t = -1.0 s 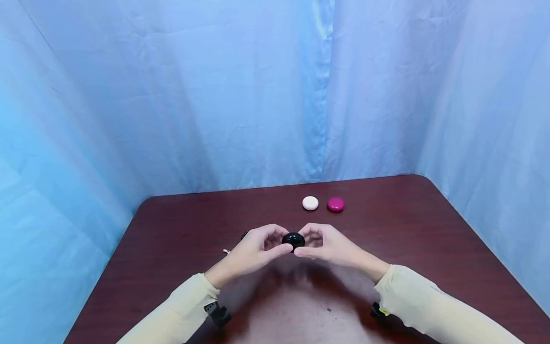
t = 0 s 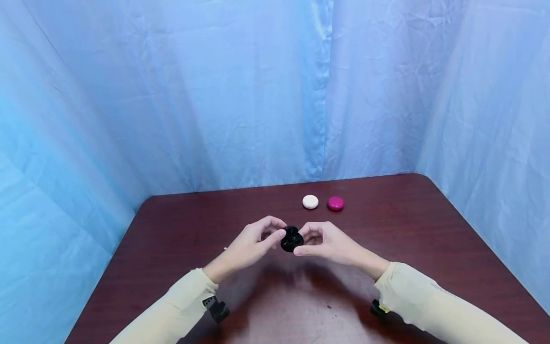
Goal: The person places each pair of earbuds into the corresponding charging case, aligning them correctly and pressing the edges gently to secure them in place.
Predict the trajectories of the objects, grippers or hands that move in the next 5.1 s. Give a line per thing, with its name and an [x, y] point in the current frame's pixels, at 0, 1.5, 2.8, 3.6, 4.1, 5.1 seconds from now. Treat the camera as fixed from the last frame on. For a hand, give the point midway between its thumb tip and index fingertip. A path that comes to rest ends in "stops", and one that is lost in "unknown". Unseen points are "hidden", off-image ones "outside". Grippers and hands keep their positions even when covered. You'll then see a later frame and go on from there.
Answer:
black earbud: hidden [241, 253] [243, 250] [244, 250] [244, 250] [265, 249]
left hand: [290, 230] [259, 238] [250, 251] [250, 251] [250, 250] [272, 252]

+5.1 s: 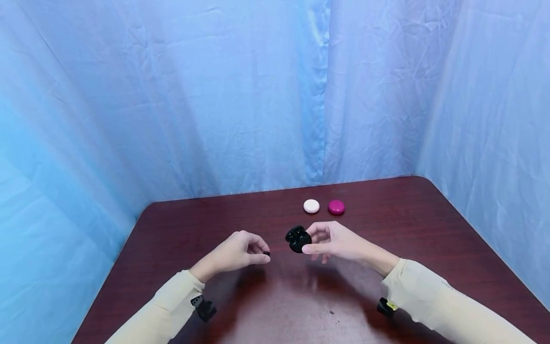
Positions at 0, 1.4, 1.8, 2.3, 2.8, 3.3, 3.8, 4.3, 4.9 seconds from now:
black earbud: [266, 253] [286, 236] [288, 235] [288, 235] [287, 236] [288, 234] [288, 234] [290, 235] [290, 238]
left hand: [274, 256] [291, 237] stops

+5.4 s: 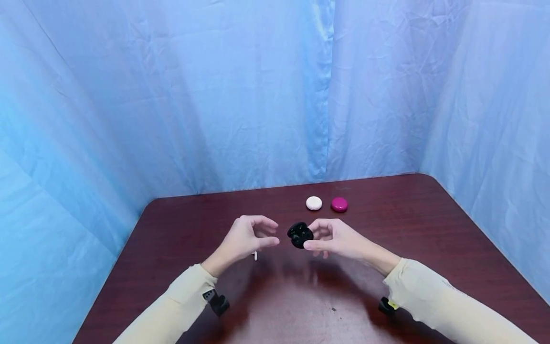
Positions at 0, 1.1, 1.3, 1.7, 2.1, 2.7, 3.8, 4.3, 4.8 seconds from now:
black earbud: hidden [247, 237] [246, 238] [246, 239] [246, 240] [248, 237] hidden [259, 236] [276, 239]
left hand: [283, 233] [256, 236] [255, 237] [254, 238] [253, 240] [256, 238] [259, 232] [263, 235] [281, 237]

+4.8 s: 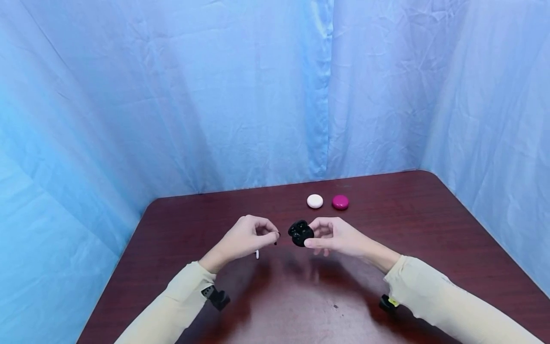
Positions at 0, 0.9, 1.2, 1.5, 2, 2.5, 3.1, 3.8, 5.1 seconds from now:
black earbud: [277, 238] [296, 228] [301, 225] [303, 224] [301, 224] [300, 224] [300, 224] [299, 225] hidden
left hand: [282, 236] [301, 228] [306, 225] [306, 223] [305, 224] [304, 225] [303, 224] [302, 225] [298, 225]

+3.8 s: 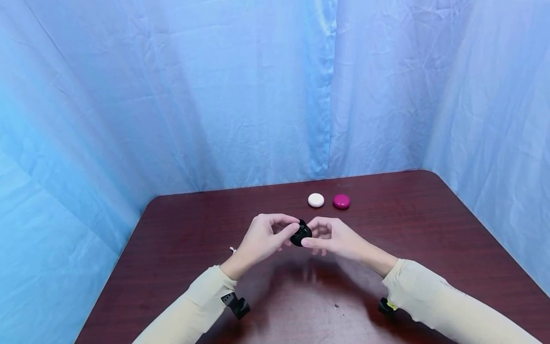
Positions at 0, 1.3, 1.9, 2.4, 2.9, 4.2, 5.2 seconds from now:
black charging case: [302, 234] [302, 235] [301, 234] [301, 233] [303, 233] [304, 227] [327, 221]
left hand: [304, 225] [299, 225] [299, 225] [299, 224] [301, 230] [303, 226] [328, 223]
right hand: [307, 238] [309, 240] [309, 239] [309, 239] [310, 236] [310, 231] [334, 217]

